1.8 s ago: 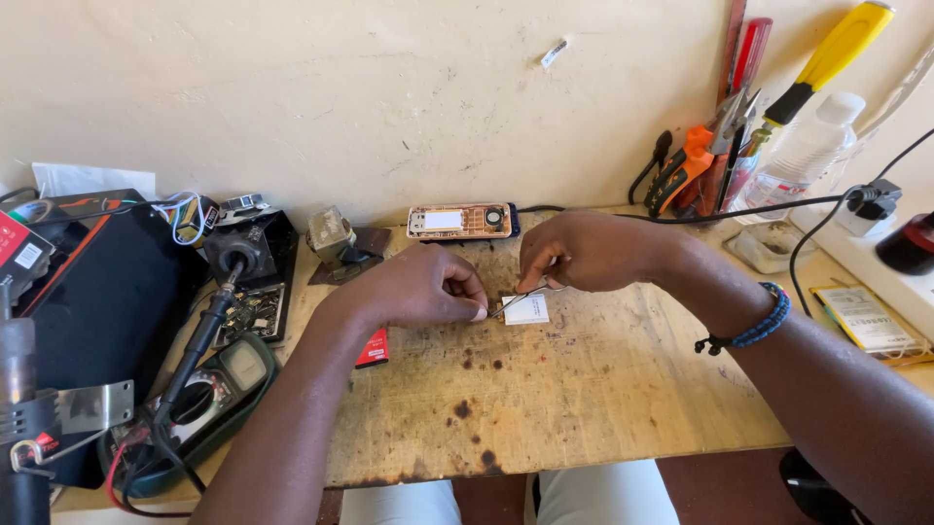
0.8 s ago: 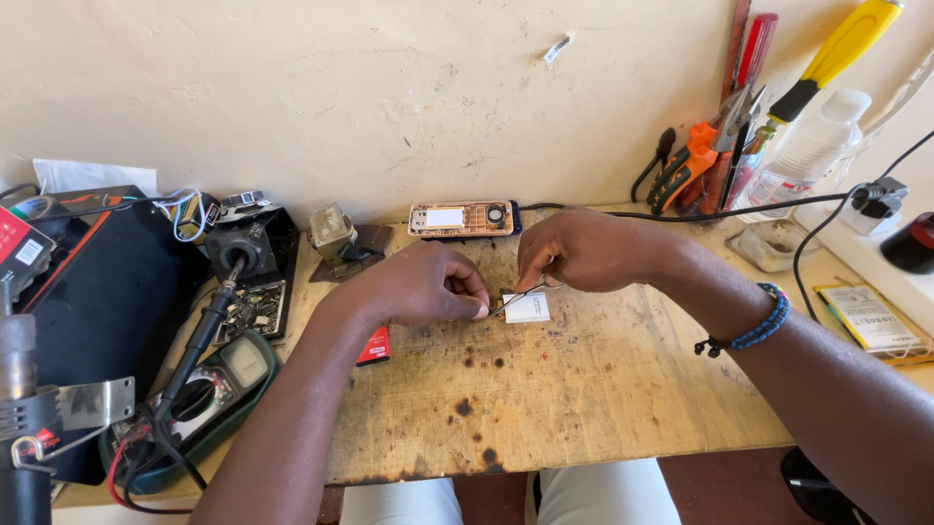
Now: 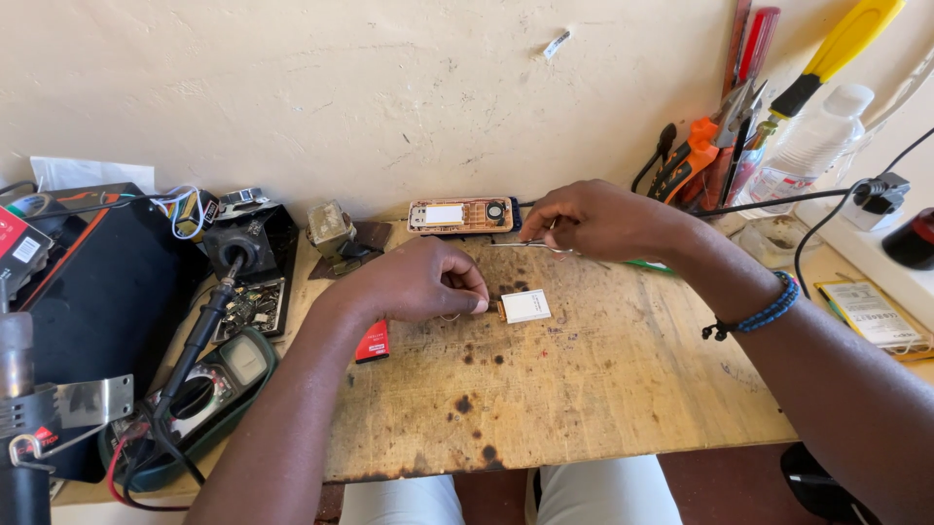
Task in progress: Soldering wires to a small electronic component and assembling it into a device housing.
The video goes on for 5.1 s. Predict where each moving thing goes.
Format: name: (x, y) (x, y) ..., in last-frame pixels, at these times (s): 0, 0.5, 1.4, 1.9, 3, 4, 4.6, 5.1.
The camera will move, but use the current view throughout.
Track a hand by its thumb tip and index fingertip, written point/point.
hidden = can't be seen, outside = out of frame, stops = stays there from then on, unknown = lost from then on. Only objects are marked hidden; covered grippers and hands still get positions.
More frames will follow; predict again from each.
small metal scissors: (540, 245) (539, 273) (537, 286) (531, 291) (531, 250) (557, 266) stops
black soldering iron: (204, 324) (204, 324) (204, 324) (204, 324) (204, 324) (204, 324) (173, 357) (118, 157)
thin white wire: (490, 308) (457, 304) (456, 305) (455, 304) (473, 299) (480, 280) (504, 247) hidden
left hand: (477, 305)/(481, 304) (480, 292)/(481, 290) (481, 292)/(484, 288) (481, 289)/(485, 288) (494, 276)/(502, 270) (483, 259)/(493, 253) (502, 250)/(506, 243) (444, 205)/(450, 206)
right hand: (548, 234)/(524, 242) (529, 321)/(528, 284) (523, 320)/(528, 289) (526, 318)/(526, 287) (546, 250)/(556, 251) (519, 214)/(507, 216) (226, 318)/(172, 326) (244, 166)/(159, 152)

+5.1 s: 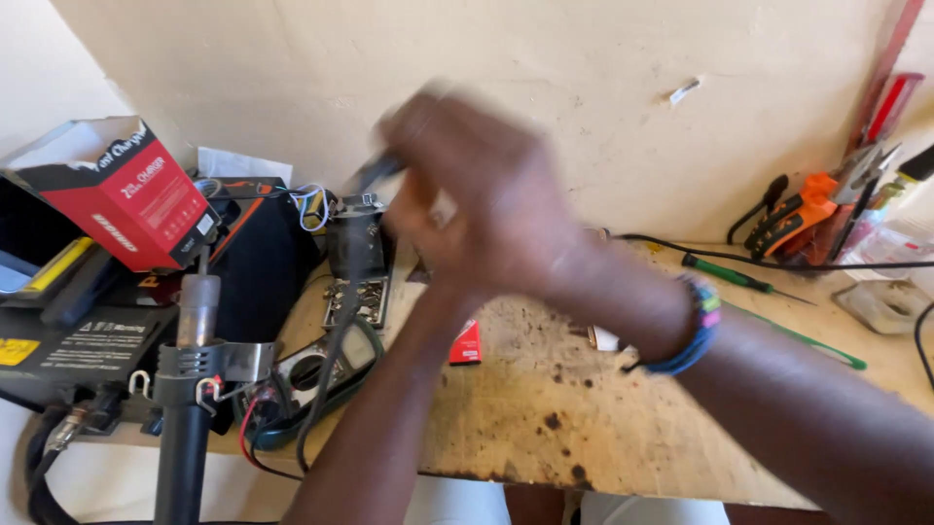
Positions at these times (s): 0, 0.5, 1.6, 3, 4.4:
black soldering iron: (388, 163) (631, 190) (603, 219) stops
left hand: (563, 228)/(567, 229) (485, 244)/(483, 244) (491, 259)/(483, 256) stops
right hand: (436, 177)/(389, 160) (646, 178)/(643, 170) (612, 214)/(613, 198) stops

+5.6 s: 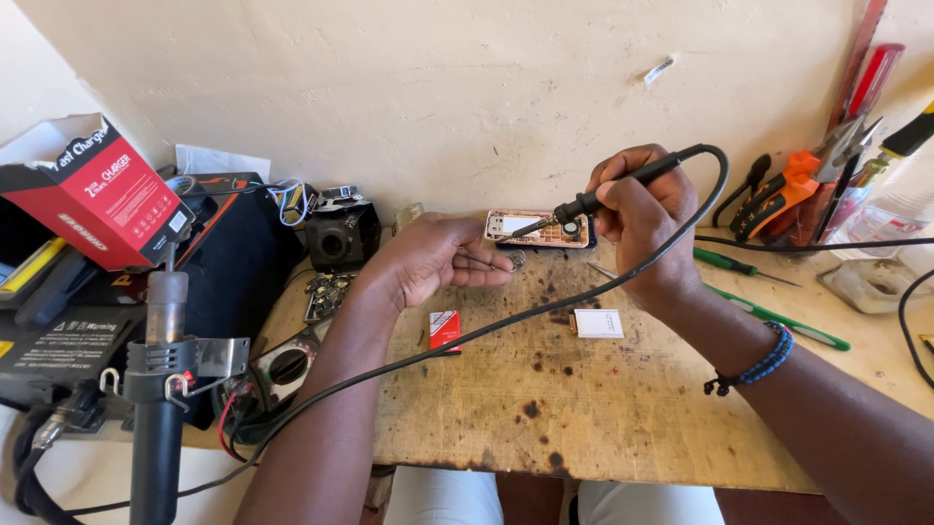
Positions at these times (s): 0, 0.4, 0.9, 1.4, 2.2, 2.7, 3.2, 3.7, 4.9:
left hand: (486, 240)/(499, 243) (489, 248)/(500, 246) (491, 241)/(491, 241) (475, 233)/(472, 238) (487, 248)/(486, 245) (490, 250)/(490, 247) stops

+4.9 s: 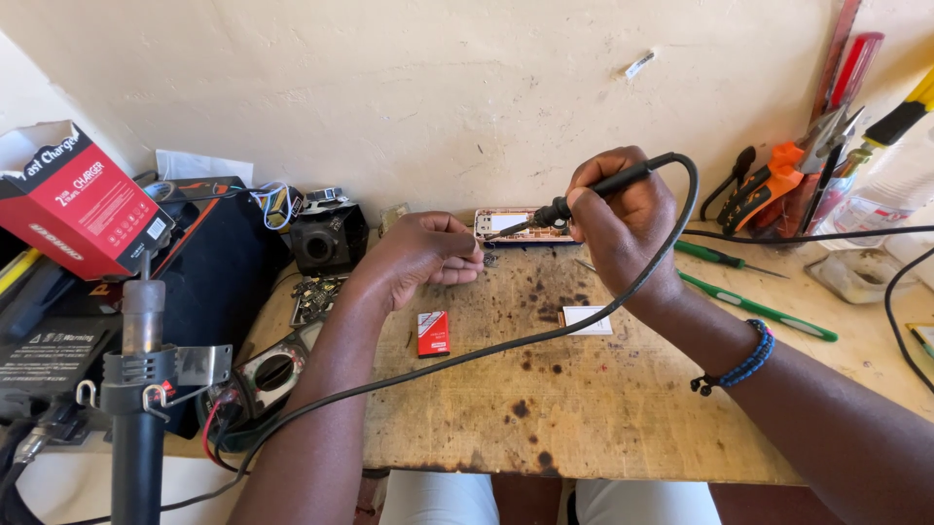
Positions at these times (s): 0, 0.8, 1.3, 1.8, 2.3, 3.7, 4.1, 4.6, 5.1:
black soldering iron: (566, 206) (563, 207) (566, 206) (566, 207) (566, 207) (456, 233) (578, 194) (566, 214) (563, 217)
left hand: (479, 251)/(480, 245) (480, 249)/(479, 245) (479, 249)/(479, 245) (480, 248)/(479, 244) (481, 247)/(480, 243) (411, 257)/(398, 263) (463, 233)/(457, 239) (475, 248)/(474, 248) (474, 252)/(478, 244)
right hand: (577, 193)/(578, 185) (574, 195)/(578, 189) (577, 194)/(581, 187) (575, 194)/(579, 188) (575, 196)/(579, 189) (454, 230)/(455, 232) (594, 182)/(597, 175) (576, 205)/(582, 201) (576, 205)/(580, 202)

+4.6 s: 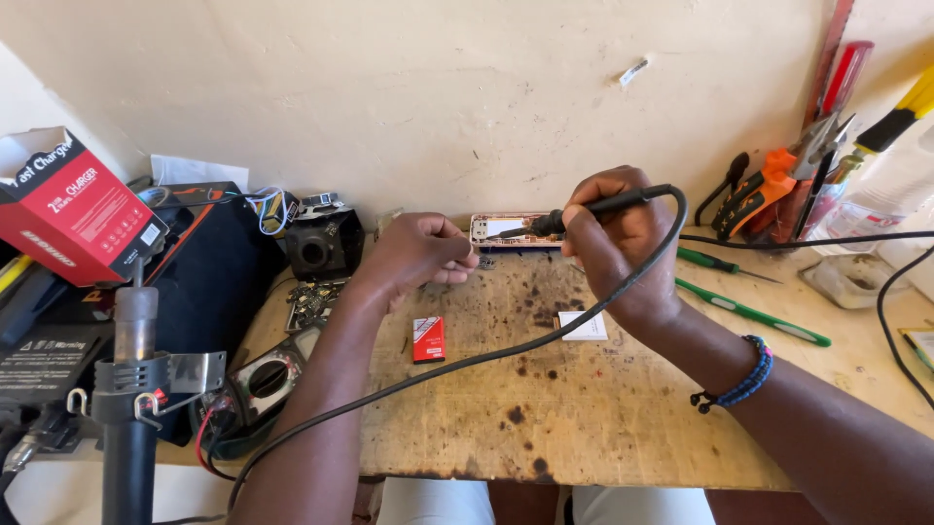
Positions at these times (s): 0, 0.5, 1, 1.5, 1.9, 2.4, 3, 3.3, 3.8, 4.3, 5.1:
black soldering iron: (562, 220) (559, 223) (556, 225) (554, 227) (555, 227) (561, 219) (578, 225) (571, 227) (473, 252) (449, 239) (575, 208)
thin white wire: (471, 251) (473, 251) (473, 251) (473, 252) (473, 251) (474, 251) (436, 288) (432, 291) (366, 206) (375, 211) hidden
left hand: (472, 253)/(470, 253) (470, 257)/(475, 249) (470, 256)/(475, 250) (469, 257)/(475, 250) (469, 256)/(476, 249) (469, 255)/(475, 250) (477, 277)/(479, 283) (477, 290)/(476, 292) (384, 172)/(381, 184) (391, 173)/(389, 186) (539, 313)/(534, 319)
right hand: (571, 211)/(577, 207) (571, 211)/(575, 208) (566, 212)/(572, 210) (567, 213)/(571, 208) (567, 213)/(571, 210) (573, 206)/(579, 205) (591, 207)/(599, 211) (584, 213)/(592, 211) (481, 254)/(481, 251) (452, 239)/(454, 239) (590, 260)/(574, 239)

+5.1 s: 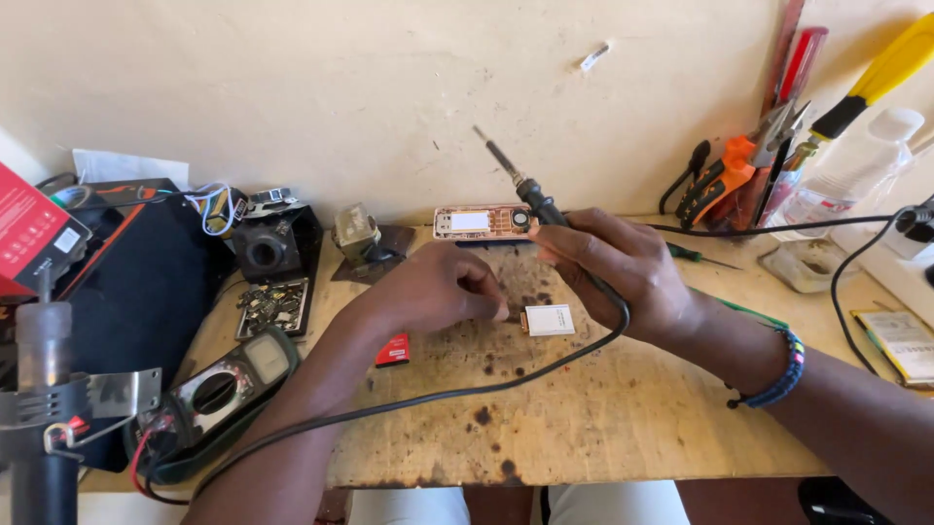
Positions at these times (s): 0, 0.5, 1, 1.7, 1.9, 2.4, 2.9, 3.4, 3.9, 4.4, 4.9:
black soldering iron: (537, 200) (609, 185) (591, 209) (584, 225) stops
thin white wire: hidden hidden hidden (514, 318) (515, 317) (514, 319) (453, 210) (480, 247) (492, 267) (511, 312) (514, 319)
left hand: (505, 309)/(500, 315) (507, 318)/(508, 319) (498, 316)/(487, 321) (504, 322)/(503, 320) (503, 321)/(505, 323) (496, 320)/(491, 322) (449, 213)/(449, 223) (469, 253)/(473, 259) (487, 270)/(484, 277) (506, 308)/(487, 323) (506, 315)/(507, 316)
right hand: (554, 255)/(537, 232) (609, 208)/(597, 162) (604, 155)/(594, 193) (584, 187)/(585, 173) (582, 193)/(574, 175) (585, 194)/(581, 186) (586, 188)/(581, 184) (584, 191)/(580, 190) (584, 191)/(581, 192) (595, 187)/(590, 194) (592, 189)/(593, 192)

